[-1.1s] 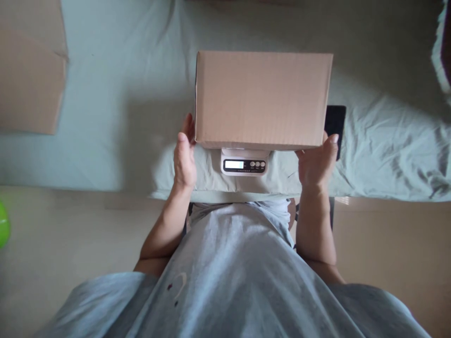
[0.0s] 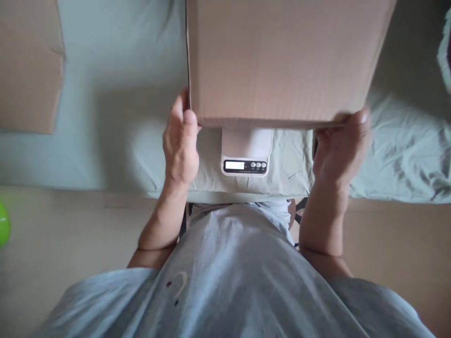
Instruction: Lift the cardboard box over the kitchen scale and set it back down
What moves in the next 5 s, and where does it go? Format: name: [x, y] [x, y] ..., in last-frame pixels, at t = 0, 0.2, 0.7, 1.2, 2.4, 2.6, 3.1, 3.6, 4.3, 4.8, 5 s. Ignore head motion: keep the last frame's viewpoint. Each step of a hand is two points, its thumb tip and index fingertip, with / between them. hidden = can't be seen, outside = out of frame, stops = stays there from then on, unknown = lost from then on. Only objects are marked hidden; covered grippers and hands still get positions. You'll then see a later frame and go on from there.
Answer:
closed brown cardboard box: [283, 58] [280, 31] [262, 47] [262, 47] [260, 102] [260, 104] [260, 102] [264, 94] [268, 43] [263, 49] [263, 49]
left hand: [187, 104]/[187, 73] [199, 47]/[192, 29] [203, 66]/[200, 56] [192, 82]/[201, 82] [196, 150]/[196, 124] [195, 150]/[198, 126] [182, 139]/[191, 128] [185, 143]/[195, 120] [207, 68]/[205, 61] unknown
right hand: [361, 111]/[340, 99] [360, 53]/[337, 57] [319, 64]/[302, 69] [323, 80]/[302, 81] [322, 143]/[307, 129] [325, 145]/[307, 131] [321, 144]/[301, 137] [345, 140]/[319, 124] [326, 72]/[308, 69] [321, 85]/[301, 86] [319, 87]/[300, 87]

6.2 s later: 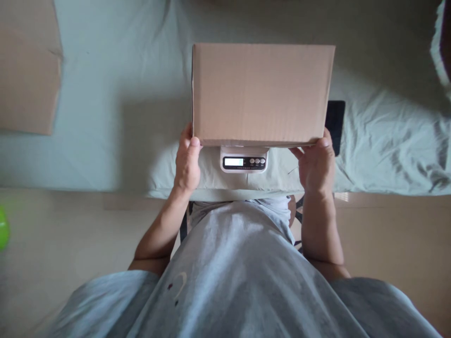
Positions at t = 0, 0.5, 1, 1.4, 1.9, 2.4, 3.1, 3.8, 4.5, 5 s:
closed brown cardboard box: [261, 95] [260, 97] [259, 102] [266, 88] [261, 33] [255, 50] [269, 15] [258, 104] [258, 105] [267, 77]
left hand: [190, 139]/[197, 122] [177, 137]/[190, 120] [181, 141]/[190, 129] [196, 141]/[200, 122] [201, 65]/[202, 58] [194, 85]/[198, 80] [190, 59]/[196, 52] [196, 137]/[198, 121] [192, 143]/[196, 135] [193, 127]/[195, 110]
right hand: [323, 138]/[309, 125] [336, 135]/[310, 122] [323, 140]/[310, 127] [340, 134]/[322, 112] [324, 63]/[306, 59] [319, 82]/[302, 77] [353, 58]/[320, 50] [322, 141]/[306, 122] [317, 144]/[308, 132] [329, 131]/[321, 110]

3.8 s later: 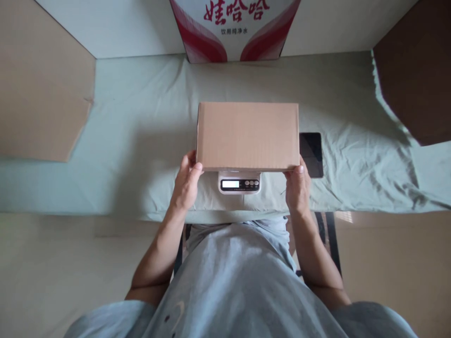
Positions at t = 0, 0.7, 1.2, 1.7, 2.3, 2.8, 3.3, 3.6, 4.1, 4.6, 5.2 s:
closed brown cardboard box: [248, 137] [249, 136] [254, 119] [249, 87] [244, 99] [247, 90] [247, 127] [248, 137] stops
left hand: [198, 163]/[200, 150] [193, 168]/[197, 160] [196, 156]/[198, 142] [202, 110]/[202, 108] [203, 130]/[204, 128] [200, 113]/[203, 104] [191, 163]/[193, 144] [194, 171]/[196, 154] [192, 178]/[197, 166] [203, 177]/[210, 173] [192, 176]/[195, 157]
right hand: [301, 166]/[288, 150] [300, 167]/[293, 157] [305, 158]/[297, 142] [285, 120]/[279, 109] [283, 129]/[276, 123] [290, 111]/[280, 106] [299, 162]/[290, 145] [296, 171]/[289, 153] [304, 166]/[282, 160] [293, 167]/[272, 167] [315, 169]/[295, 150]

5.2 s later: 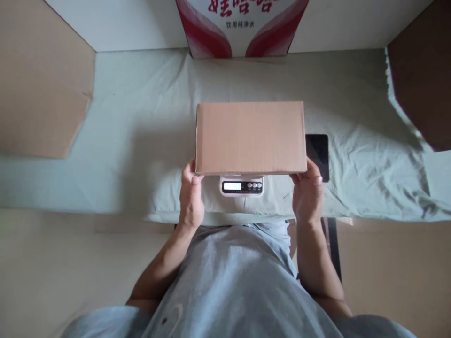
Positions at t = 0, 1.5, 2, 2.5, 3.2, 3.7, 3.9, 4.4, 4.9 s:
closed brown cardboard box: [251, 138] [258, 84] [253, 139] [254, 140] [256, 117] [252, 88] [248, 98] [248, 99] [259, 102]
left hand: [191, 178]/[195, 158] [193, 116]/[194, 100] [202, 168]/[201, 148] [198, 168]/[203, 161] [194, 166]/[190, 139] [207, 113]/[204, 99] [203, 119]/[205, 109] [196, 116]/[204, 115] [191, 153]/[192, 131]
right hand: [322, 175]/[301, 154] [316, 115]/[308, 96] [304, 169]/[301, 149] [305, 168]/[291, 162] [321, 164]/[311, 137] unknown

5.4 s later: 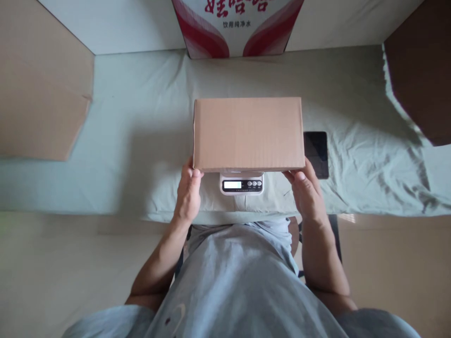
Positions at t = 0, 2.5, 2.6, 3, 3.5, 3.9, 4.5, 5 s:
closed brown cardboard box: [249, 134] [244, 97] [244, 97] [247, 83] [248, 132] [249, 138] stops
left hand: [195, 172]/[198, 154] [196, 116]/[199, 115] [195, 116]/[200, 115] [190, 111]/[196, 102] [191, 166]/[195, 149] [186, 172]/[196, 154] [183, 172]/[192, 161] [190, 172]/[197, 156]

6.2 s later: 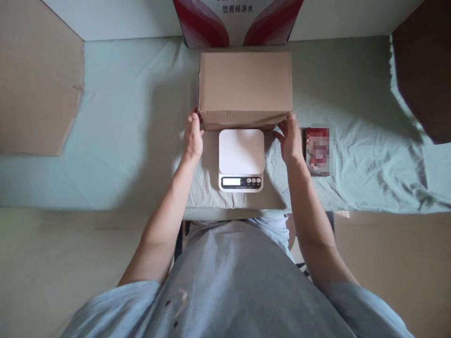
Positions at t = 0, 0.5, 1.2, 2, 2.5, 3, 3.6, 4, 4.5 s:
closed brown cardboard box: [246, 90] [245, 89] [250, 122] [244, 135] stops
left hand: [191, 115]/[197, 108] [192, 114]/[199, 109] [192, 167]/[196, 150] [184, 187]/[177, 171] [173, 188]/[160, 170] [175, 188]/[161, 171] [176, 188]/[164, 170] [179, 187]/[167, 170] [180, 188]/[167, 170]
right hand: [292, 115]/[278, 110] [294, 113]/[281, 108] [305, 163]/[293, 144] [319, 173]/[318, 165] [331, 167]/[328, 157] [323, 163]/[322, 151] [319, 166]/[314, 155] [322, 175]/[315, 164] [319, 169]/[316, 155]

